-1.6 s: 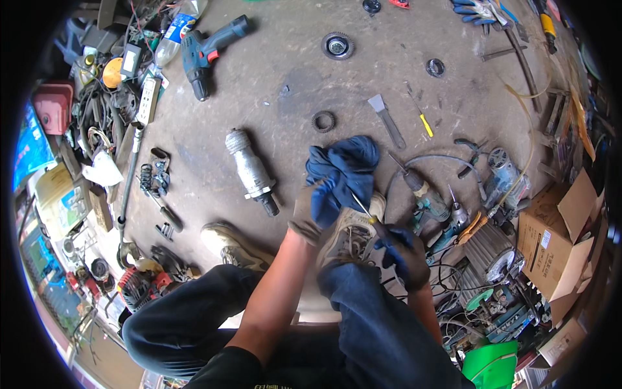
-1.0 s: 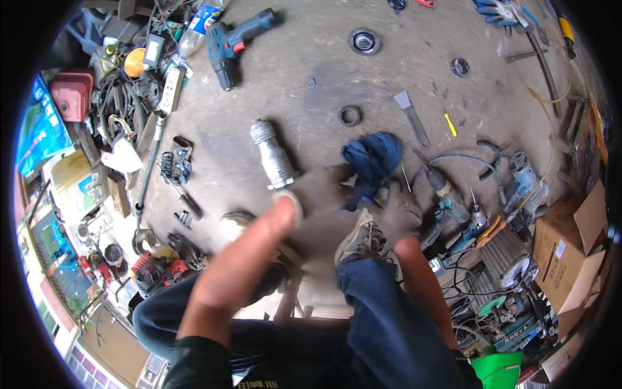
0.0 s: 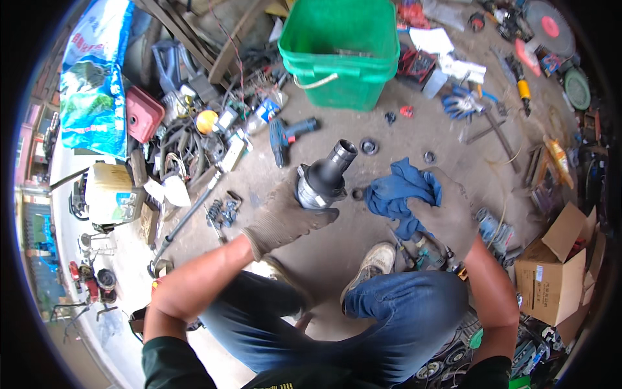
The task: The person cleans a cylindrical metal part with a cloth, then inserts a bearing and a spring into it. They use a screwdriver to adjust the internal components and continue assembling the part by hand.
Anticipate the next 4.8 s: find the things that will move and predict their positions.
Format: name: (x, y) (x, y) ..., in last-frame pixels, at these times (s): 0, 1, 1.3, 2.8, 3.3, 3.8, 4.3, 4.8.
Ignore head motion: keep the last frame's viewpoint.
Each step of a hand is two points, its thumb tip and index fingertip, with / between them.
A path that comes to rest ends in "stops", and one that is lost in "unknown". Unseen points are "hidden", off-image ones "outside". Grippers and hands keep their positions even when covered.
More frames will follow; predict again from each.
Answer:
cylindrical metal housing with steel shaft: (323, 180) (249, 227) (265, 249) (301, 277) (305, 255) (310, 241) (304, 262) (316, 261)
blue cloth: (400, 194) (257, 265) (317, 269) (351, 231) (424, 245) (346, 239) (374, 250) (429, 217)
left hand: (331, 214)/(321, 178) (297, 248)/(267, 193) (301, 286)/(301, 219) (318, 312)/(334, 238) (333, 286)/(325, 216) (339, 268)/(315, 203) (324, 299)/(330, 219) (323, 272)/(309, 220)
right hand: (412, 200)/(415, 180) (241, 255)/(259, 206) (314, 246)/(314, 218) (341, 226)/(360, 187) (455, 217)/(416, 183) (314, 248)/(321, 203) (345, 257)/(366, 190) (458, 179)/(428, 156)

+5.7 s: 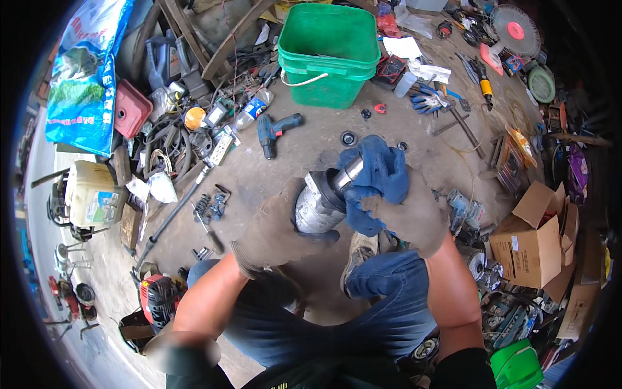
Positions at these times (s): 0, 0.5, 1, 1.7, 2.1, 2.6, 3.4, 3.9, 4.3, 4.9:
cylindrical metal housing with steel shaft: (324, 197) (333, 231) (321, 217) (322, 236) (277, 200) (208, 207) hidden hidden hidden hidden
blue cloth: (376, 180) (382, 159) (410, 146) (388, 182) (419, 143) (327, 216) (326, 206) (314, 192) (313, 201) (316, 191)
left hand: (332, 239)/(317, 185) (315, 256)/(350, 230) (308, 257)/(348, 218) (307, 264)/(352, 234) (267, 232)/(307, 185) (227, 213)/(228, 199) unknown
right hand: (358, 201)/(359, 173) (372, 196)/(372, 143) (410, 134)/(404, 118) (356, 209)/(354, 172) (414, 129)/(413, 117) (327, 223)/(334, 218) (330, 214)/(335, 212) (318, 171)/(328, 164) (320, 168)/(321, 169) (315, 178)/(322, 174)

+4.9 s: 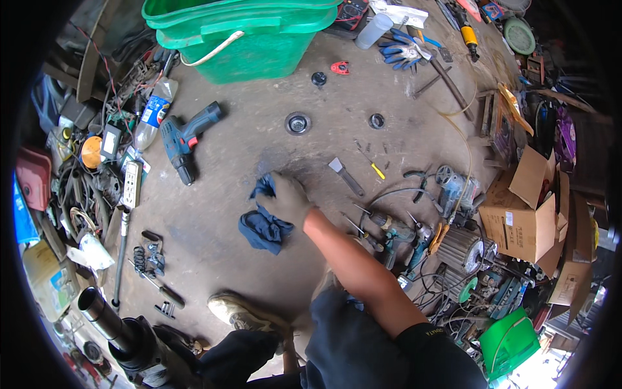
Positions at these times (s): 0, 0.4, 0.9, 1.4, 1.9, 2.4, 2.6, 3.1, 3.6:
cylindrical metal housing with steel shaft: hidden (148, 354) (158, 354) (159, 346) (169, 343) (189, 330) (193, 328) (200, 330) (196, 335)
blue cloth: (264, 222) (277, 229) stops
steel bearing ring: (376, 121) (376, 121) (376, 121) (376, 121) (376, 121) (374, 120) (374, 120) (410, 196) (405, 225)
right hand: (259, 195)/(268, 184) (312, 222)/(308, 211) (302, 223)/(297, 211) (301, 228)/(297, 218) (334, 219)/(325, 197) (367, 132)/(376, 107) (371, 130)/(376, 109) (431, 204)/(371, 179) (418, 232)/(369, 206)

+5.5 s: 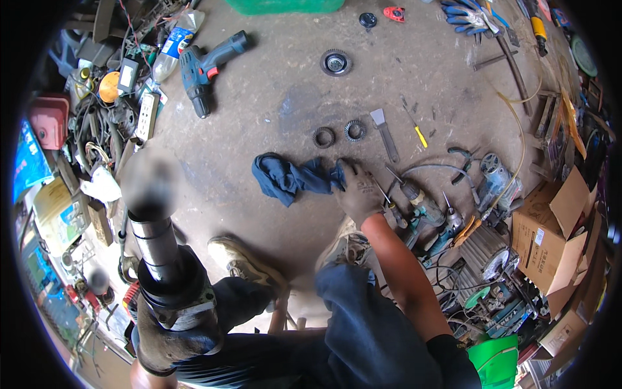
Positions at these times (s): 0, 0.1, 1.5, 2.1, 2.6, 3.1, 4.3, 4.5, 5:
cylindrical metal housing with steel shaft: (175, 287) (175, 288) (216, 366) (242, 378) (251, 374) (249, 383) outside outside (100, 339)
left hand: (214, 338)/(188, 275) (214, 339)/(187, 274) outside/(255, 336) outside/(276, 369) outside/(286, 364) outside/(284, 375) (160, 386)/outside outside (79, 353)/(98, 306)

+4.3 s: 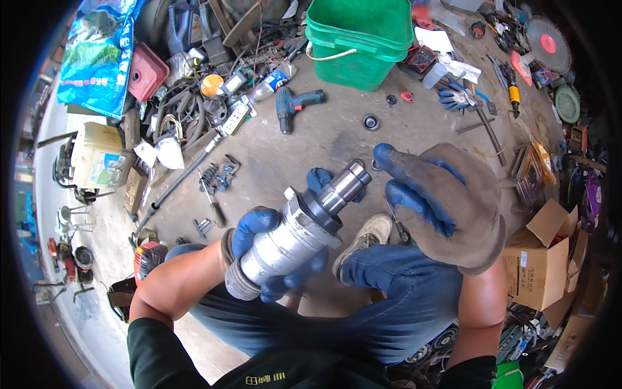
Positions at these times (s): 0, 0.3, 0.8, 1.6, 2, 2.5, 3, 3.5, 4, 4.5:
cylindrical metal housing with steel shaft: (299, 231) (263, 218) (165, 196) (154, 214) (149, 214) (179, 198) (245, 201) (281, 195) (294, 195) (290, 194)
black coil spring: (208, 174) (208, 174) (208, 174) (208, 174) (205, 175) (221, 130) (291, 144) (317, 158) (328, 163) (310, 180)
left hand: (260, 195)/(329, 246) (226, 211)/(290, 246) (127, 187)/(182, 178) (156, 216)/(162, 212) (158, 220)/(159, 209) (186, 218)/(183, 199) (245, 231)/(249, 198) (279, 224)/(283, 199) (287, 226)/(293, 198) (283, 223)/(287, 198)
right hand: (404, 204)/(389, 155) (412, 148)/(400, 116) (331, 198)/(331, 182) (224, 169)/(216, 161) (222, 174)/(218, 166) (254, 138)/(246, 118) (343, 159)/(318, 120) (352, 177)/(336, 146) (359, 191)/(339, 144) (360, 182)/(348, 127)

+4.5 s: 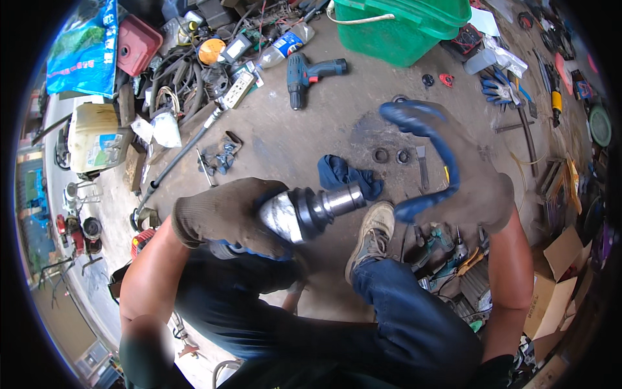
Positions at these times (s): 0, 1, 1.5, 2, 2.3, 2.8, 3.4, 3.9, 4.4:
cylindrical metal housing with steel shaft: (294, 216) (279, 208) (283, 212) (286, 217) (290, 218) (293, 220) (297, 222) (300, 222) (302, 226)
dark metal collar ring: (381, 156) (381, 156) (381, 156) (385, 183) (378, 187) (374, 193) (373, 196) (371, 193) (374, 199)
black coil spring: (321, 206) (297, 197) (310, 201) (317, 207) (319, 209) (321, 210) (327, 212) (331, 211) (334, 214)
left hand: (280, 260)/(290, 216) (265, 252)/(277, 202) (273, 254)/(282, 210) (274, 261)/(285, 215) (280, 261)/(290, 217) (282, 264)/(290, 220) (283, 265)/(289, 226) (287, 264)/(297, 227) (295, 264)/(300, 232)
right hand: (388, 216)/(383, 133) (358, 194)/(353, 183) (383, 158)/(381, 150) (390, 210)/(384, 158) (387, 215)/(377, 158) (391, 218)/(369, 170) (387, 222)/(370, 167) (387, 221)/(368, 166) (388, 227)/(369, 174)

